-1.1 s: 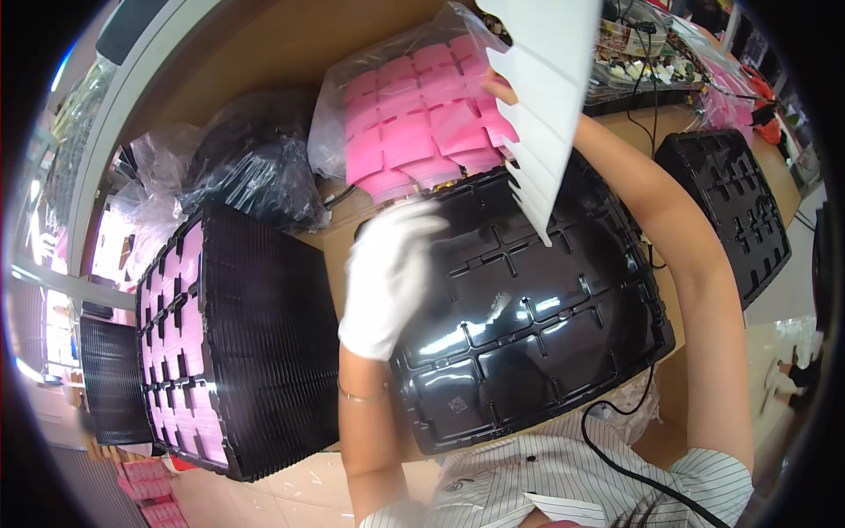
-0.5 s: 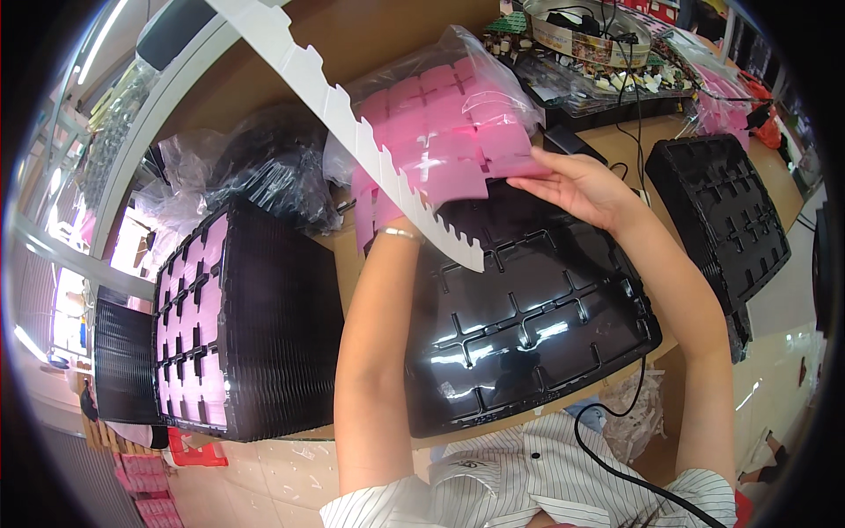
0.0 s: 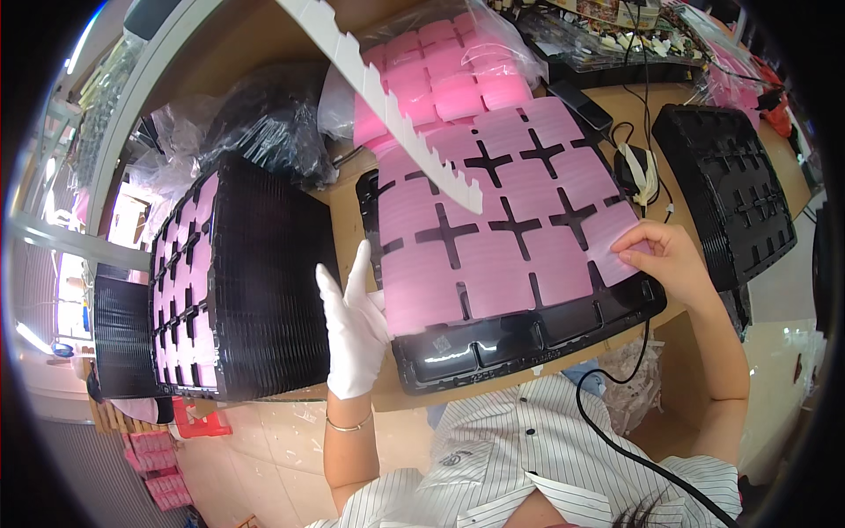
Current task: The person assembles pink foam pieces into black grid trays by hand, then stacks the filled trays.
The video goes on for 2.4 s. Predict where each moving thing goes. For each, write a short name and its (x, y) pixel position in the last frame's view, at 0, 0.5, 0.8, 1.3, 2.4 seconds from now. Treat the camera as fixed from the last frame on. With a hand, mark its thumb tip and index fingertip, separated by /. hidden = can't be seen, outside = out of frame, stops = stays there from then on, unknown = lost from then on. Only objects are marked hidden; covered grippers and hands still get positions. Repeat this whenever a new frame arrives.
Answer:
pink foam sheet: (499, 211) (501, 240) (504, 241) (506, 244) (472, 243)
black grid tray: (508, 264) (508, 264) (508, 264) (508, 264) (464, 269)
left hand: (361, 271)/(380, 246) (431, 338)/(401, 297) (409, 236)/(406, 227) (423, 266)/(428, 249) (346, 371)/(303, 321)
right hand: (624, 255)/(617, 247) (637, 289)/(631, 271) (599, 177)/(593, 164) (589, 200)/(577, 185) (700, 260)/(673, 195)

